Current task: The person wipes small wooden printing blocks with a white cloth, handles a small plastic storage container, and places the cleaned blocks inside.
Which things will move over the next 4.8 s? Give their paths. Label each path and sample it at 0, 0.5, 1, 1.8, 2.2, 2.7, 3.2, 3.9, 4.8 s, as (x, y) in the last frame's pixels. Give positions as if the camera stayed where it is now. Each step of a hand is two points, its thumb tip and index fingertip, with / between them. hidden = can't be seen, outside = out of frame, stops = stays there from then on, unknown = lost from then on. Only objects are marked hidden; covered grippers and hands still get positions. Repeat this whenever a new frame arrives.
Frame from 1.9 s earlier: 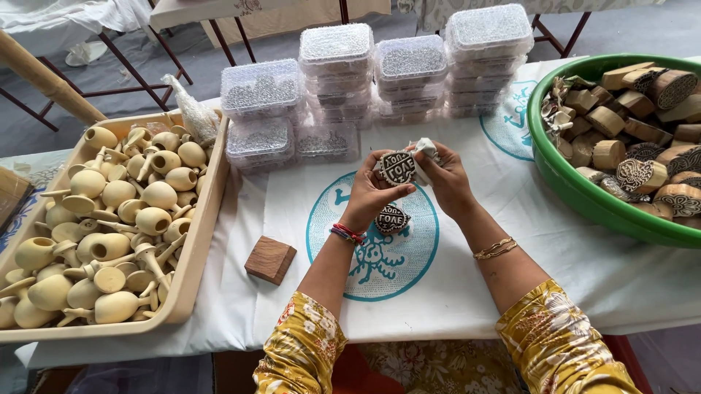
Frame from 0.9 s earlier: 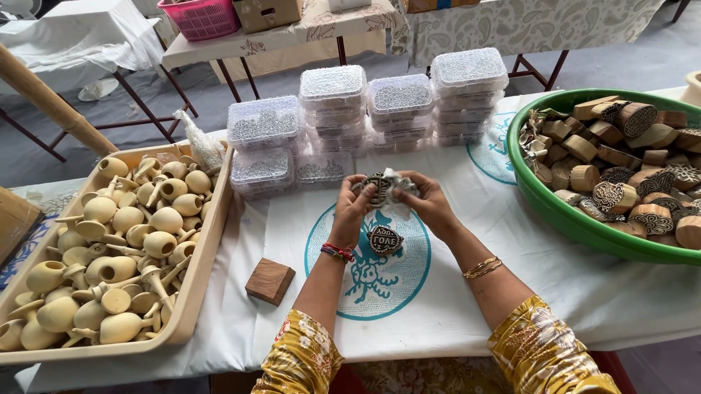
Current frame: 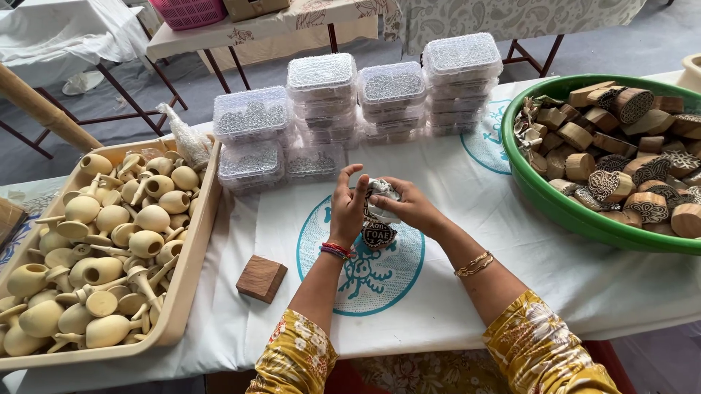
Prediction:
round carved wooden LOVE printing block: (369, 204) (374, 186) (362, 192) (360, 187) (357, 189) (364, 204) (362, 201) (359, 198) (375, 195)
white wiping cloth: (382, 199) (401, 176) (382, 194) (389, 194) (391, 168) (384, 188) (387, 192) (388, 182) (404, 175)
left hand: (366, 179)/(363, 168) (368, 178)/(374, 165) (352, 175)/(358, 165) (354, 171)/(360, 172) (350, 170)/(360, 172) (361, 177)/(372, 179) (369, 183)/(381, 181) (358, 176)/(356, 168) (376, 211)/(375, 196)
right hand: (373, 197)/(368, 187) (400, 165)/(391, 172) (372, 210)/(371, 180) (373, 205)/(382, 181) (384, 177)/(391, 167) (385, 189)/(378, 187) (386, 198)/(382, 193) (380, 188)/(381, 183) (396, 181)/(398, 169)

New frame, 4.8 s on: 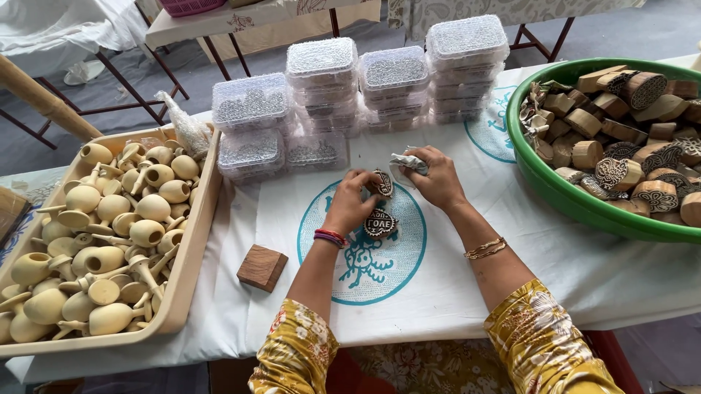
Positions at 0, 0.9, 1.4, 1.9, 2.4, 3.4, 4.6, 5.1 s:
round carved wooden LOVE printing block: (380, 183) (367, 187) (359, 190) hidden hidden hidden hidden hidden
round carved wooden LOVE printing block: (379, 224) (371, 196) (330, 170) (334, 175) (341, 177) (345, 180) (357, 172) (359, 177)
white wiping cloth: (410, 163) (376, 155) (349, 148) (353, 167) (375, 175) (375, 175) (378, 178) (387, 182)
blue tape dispenser: hidden hidden (505, 243) (505, 243) (505, 243) (463, 145) (464, 155) (464, 155)
left hand: (381, 199)/(380, 185) (384, 214)/(376, 186) (345, 164)/(339, 155) (350, 171)/(344, 163) (360, 177)/(352, 168) (367, 182)/(360, 173) (346, 163)/(356, 162) (351, 165)/(361, 167)

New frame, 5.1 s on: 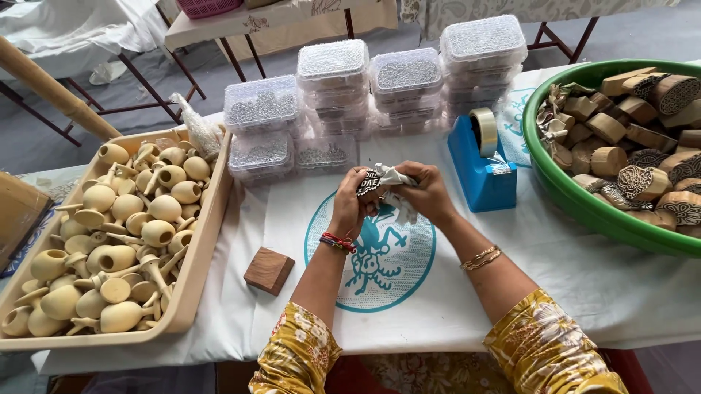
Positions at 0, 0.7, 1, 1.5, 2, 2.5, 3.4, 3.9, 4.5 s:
round carved wooden LOVE printing block: (368, 184) (358, 176) (365, 179) (368, 182) (370, 182) (368, 178) (369, 173) (369, 179) (378, 196)
white wiping cloth: (396, 188) (385, 189) (389, 182) (396, 183) (392, 184) (394, 185) (384, 193) (386, 192) (400, 213)
left hand: (360, 171)/(370, 173) (346, 164)/(355, 161) (355, 169)/(366, 168) (358, 167)/(367, 166) (358, 168)/(366, 167) (360, 166)/(366, 164) (377, 176)/(363, 155) (375, 179)/(367, 159) (389, 186)/(385, 189)
right hand: (387, 188)/(384, 180) (386, 183)/(375, 174) (383, 181)/(376, 171) (385, 178)/(383, 173) (382, 174)/(380, 175) (383, 179)/(386, 172) (381, 174)/(381, 167) (382, 179)/(380, 168) (425, 142)/(432, 126)

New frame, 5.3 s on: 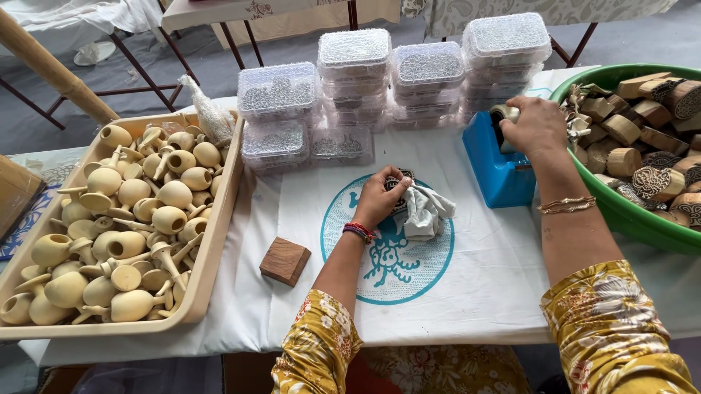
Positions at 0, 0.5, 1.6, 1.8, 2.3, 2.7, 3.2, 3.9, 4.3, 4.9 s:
round carved wooden LOVE printing block: (396, 190) (385, 183) hidden hidden hidden hidden hidden (392, 165) (404, 168) (382, 158)
white wiping cloth: (425, 210) (425, 210) (398, 189) (402, 195) (398, 185) (397, 181) (396, 182) (418, 170) (427, 167) (417, 158)
left hand: (409, 180)/(403, 184) (397, 166)/(392, 170) (376, 163)/(388, 170) (377, 158)/(389, 167) (375, 160)/(390, 159) (360, 151)/(389, 156) (371, 160)/(385, 155) (387, 156)/(386, 146) (412, 170)/(391, 142) (385, 156)/(369, 145)
right hand: (500, 123)/(508, 103) (435, 152)/(441, 135) (389, 210)/(387, 174) (396, 203)/(392, 182) (390, 215)/(388, 165) (390, 207)/(387, 168) (389, 210)/(386, 165) (409, 175)/(406, 158) (427, 157)/(424, 146) (400, 173)/(405, 159)

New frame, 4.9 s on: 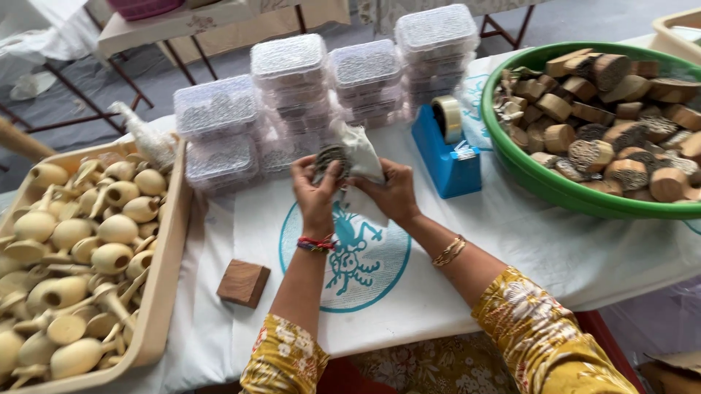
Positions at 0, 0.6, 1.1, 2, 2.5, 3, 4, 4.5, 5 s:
round carved wooden LOVE printing block: (331, 166) (335, 173) (328, 175) (353, 184) (350, 183) (346, 183) (340, 180) (338, 180) (334, 176)
white wiping cloth: (360, 164) (359, 171) (353, 163) (364, 177) (364, 179) (363, 173) (353, 160) (354, 165) (367, 152)
left hand: (333, 164)/(317, 154) (342, 169)/(326, 164) (334, 164)/(327, 159) (341, 169)/(351, 157) (342, 170)/(355, 167) (338, 164)/(349, 164) (328, 162)/(334, 157) (330, 164)/(324, 155) (326, 163)/(328, 148)
right hand: (351, 179)/(355, 164) (350, 181)/(355, 168) (343, 194)/(344, 168) (360, 174)/(353, 152) (360, 188)/(358, 166) (364, 163)/(356, 166) (357, 168)/(347, 168) (356, 167)/(348, 170) (361, 165)/(360, 156)

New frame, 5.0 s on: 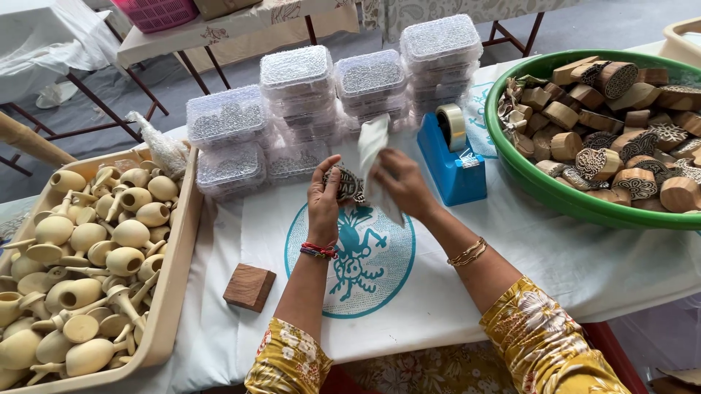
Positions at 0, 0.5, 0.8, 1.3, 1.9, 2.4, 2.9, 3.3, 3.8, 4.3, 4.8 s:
round carved wooden LOVE printing block: (343, 184) (336, 186) (336, 180) (347, 195) (353, 197) (348, 193) (352, 194) (358, 189) hidden hidden hidden
white wiping cloth: (376, 161) (358, 179) (366, 175) (365, 191) (374, 183) (367, 183) (371, 185) (371, 173) (339, 176) (359, 206) (343, 188)
left hand: (336, 171)/(338, 157) (321, 171)/(328, 162) (329, 177)/(322, 159) (336, 171)/(347, 172) (345, 171)/(358, 173) (341, 170)/(348, 172) (339, 172)/(350, 170) (343, 180)/(367, 176) (312, 176)/(331, 164) (332, 175)/(352, 171) (325, 170)/(333, 165)
right hand: (370, 173)/(369, 164) (352, 197)/(353, 187) (362, 184)/(364, 172) (358, 187)/(355, 177) (371, 181)/(365, 176) (365, 180)/(359, 176) (369, 172)/(359, 171) (373, 178)/(358, 172) (336, 214)/(331, 178) (350, 194)/(351, 184) (349, 202)/(340, 181)

